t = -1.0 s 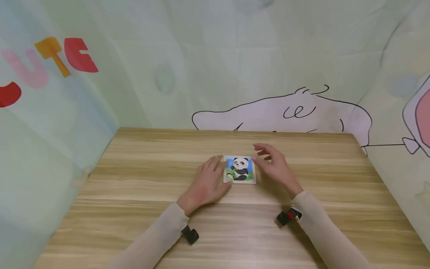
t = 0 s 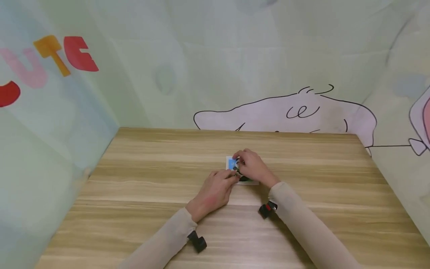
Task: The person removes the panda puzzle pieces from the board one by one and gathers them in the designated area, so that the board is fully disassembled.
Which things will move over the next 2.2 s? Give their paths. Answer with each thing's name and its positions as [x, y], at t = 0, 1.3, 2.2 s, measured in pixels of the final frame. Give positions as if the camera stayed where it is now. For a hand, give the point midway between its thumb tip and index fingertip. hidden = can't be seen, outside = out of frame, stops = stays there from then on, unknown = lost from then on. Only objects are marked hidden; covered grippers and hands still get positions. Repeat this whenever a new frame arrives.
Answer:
blue sky corner puzzle piece: [232, 163] [232, 162] [254, 155]
right hand: [230, 161] [229, 160] [246, 151]

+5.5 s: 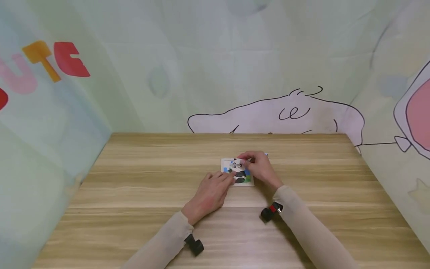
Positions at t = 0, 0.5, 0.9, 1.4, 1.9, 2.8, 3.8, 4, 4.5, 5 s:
panda eyes puzzle piece: [236, 163] [272, 151] [286, 155] stops
right hand: [232, 159] [266, 148] [279, 153] [276, 153] [278, 152] [238, 165] [236, 168] [237, 167] [237, 165] [237, 162]

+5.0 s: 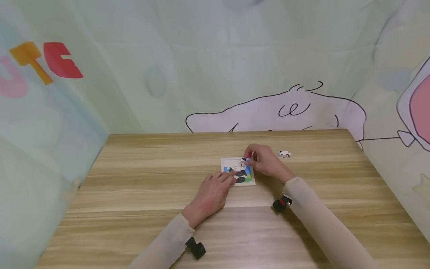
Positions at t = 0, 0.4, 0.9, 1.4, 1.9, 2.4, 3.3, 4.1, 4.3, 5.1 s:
blue corner puzzle piece with panda ear: [247, 161] [258, 157] [296, 150] [299, 153] stops
blue and green bamboo puzzle piece: [228, 170] [228, 170] [228, 170] [228, 170] [228, 170] [228, 170] [229, 169] [231, 167] [237, 165] [268, 167]
right hand: [237, 161] [249, 156] [284, 147] [288, 150] [287, 148] [254, 152] [225, 166] [225, 165] [231, 163] [261, 165]

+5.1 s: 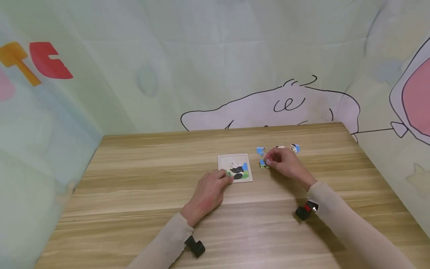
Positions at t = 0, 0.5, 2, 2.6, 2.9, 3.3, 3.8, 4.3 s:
black and white panda chest puzzle piece: [234, 167] [234, 167] [234, 167] [234, 165] [235, 165] [243, 162] [272, 160] [286, 161]
right hand: [258, 161] [257, 162] [226, 168] [226, 167] [226, 164] [235, 158] [263, 157] [277, 157]

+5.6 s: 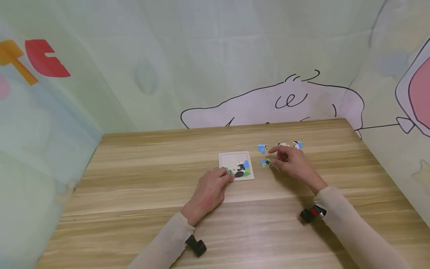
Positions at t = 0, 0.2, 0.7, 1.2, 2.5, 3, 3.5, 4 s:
blue edge puzzle piece with panda shoulder: [245, 164] [245, 164] [245, 165] [245, 164] [282, 154] [305, 159] stops
right hand: [261, 157] [249, 160] [237, 166] [237, 166] [274, 152] [298, 154] [295, 155] [293, 154]

